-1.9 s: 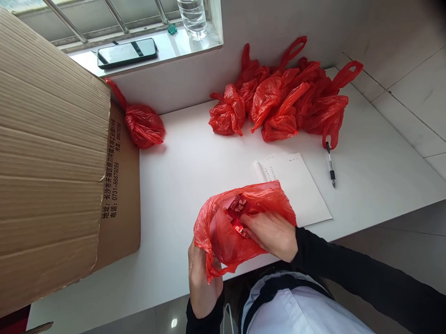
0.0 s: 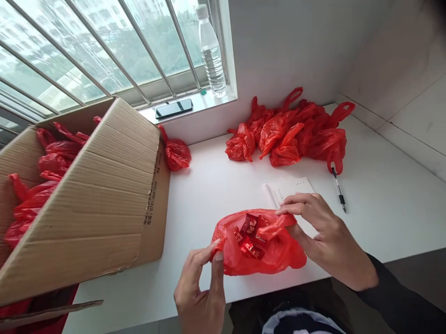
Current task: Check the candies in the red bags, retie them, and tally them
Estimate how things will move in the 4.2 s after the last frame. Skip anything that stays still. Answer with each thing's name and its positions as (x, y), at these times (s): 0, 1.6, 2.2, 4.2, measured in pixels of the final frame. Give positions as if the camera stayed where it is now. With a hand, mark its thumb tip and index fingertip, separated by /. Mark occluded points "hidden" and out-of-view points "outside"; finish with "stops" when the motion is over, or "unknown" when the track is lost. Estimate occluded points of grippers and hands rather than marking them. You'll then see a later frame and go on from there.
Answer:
red plastic bag of candies: (256, 243) (248, 250) (248, 242) (195, 149)
red plastic bag of candies: (240, 144) (240, 144) (240, 144) (235, 134)
left hand: (222, 256)/(222, 247) (266, 246)/(264, 251) (256, 250)/(250, 241) (237, 148)/(233, 141)
right hand: (289, 221)/(279, 216) (250, 247)/(236, 237) (251, 222)/(235, 215) (255, 218)/(251, 224)

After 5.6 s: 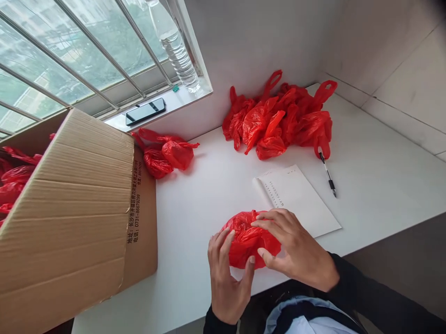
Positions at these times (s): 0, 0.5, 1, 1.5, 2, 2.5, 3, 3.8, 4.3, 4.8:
red plastic bag of candies: (249, 239) (245, 237) (243, 237) (240, 240) (238, 241) (237, 246) (240, 248) (244, 250) (236, 249) (246, 249)
left hand: (242, 254)/(234, 235) (218, 249)/(207, 235) (211, 253)/(213, 249) (209, 250)/(208, 243) (211, 264)/(204, 265) (202, 266)/(196, 255) (214, 274)/(204, 269) (222, 269)/(218, 274) (208, 281)/(198, 252) (230, 277)/(214, 258)
right hand: (266, 242)/(256, 226) (273, 224)/(269, 212) (249, 249)/(236, 243) (257, 238)/(247, 243) (257, 240)/(250, 244) (249, 253)/(262, 265) (265, 257)/(263, 261) (263, 229)/(263, 230) (252, 255)/(236, 258) (254, 250)/(255, 246)

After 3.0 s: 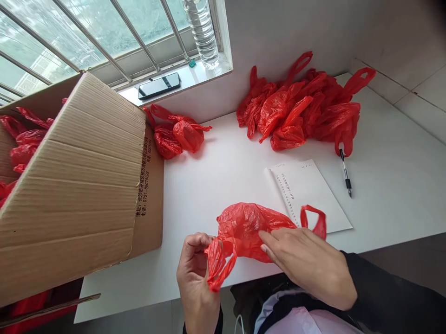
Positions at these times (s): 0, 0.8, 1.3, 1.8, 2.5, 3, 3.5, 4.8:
red plastic bag of candies: (251, 231) (254, 234) (249, 231) (256, 232) (249, 222) (248, 226) (244, 221) (247, 220)
left hand: (223, 252)/(212, 247) (230, 249)/(225, 253) (220, 257)/(212, 227) (240, 257)/(229, 235) (227, 248)/(225, 239) (227, 248)/(219, 233) (222, 252)/(199, 237) (231, 248)/(217, 233)
right hand: (271, 244)/(268, 248) (273, 217)/(272, 217) (261, 240)/(245, 240) (260, 236)/(260, 233) unknown

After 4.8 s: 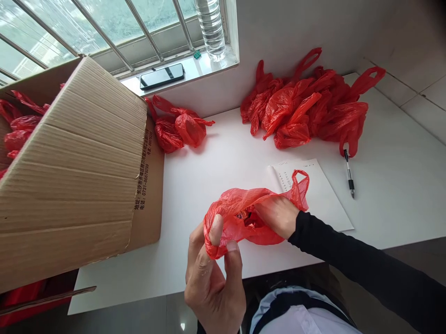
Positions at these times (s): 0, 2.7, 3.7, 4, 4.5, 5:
right hand: (245, 225)/(244, 216) (252, 222)/(250, 227) unknown

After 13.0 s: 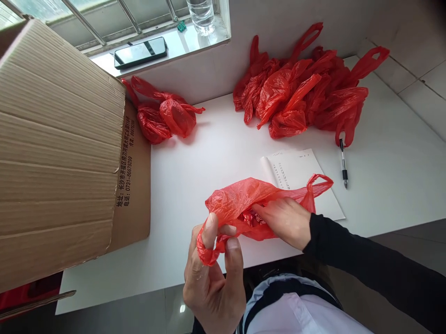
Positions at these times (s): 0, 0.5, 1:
left hand: (232, 241)/(215, 231) (233, 242)/(215, 228) (227, 240)/(202, 233)
right hand: (266, 218)/(260, 218) (269, 215)/(264, 216) (293, 215)/(272, 208)

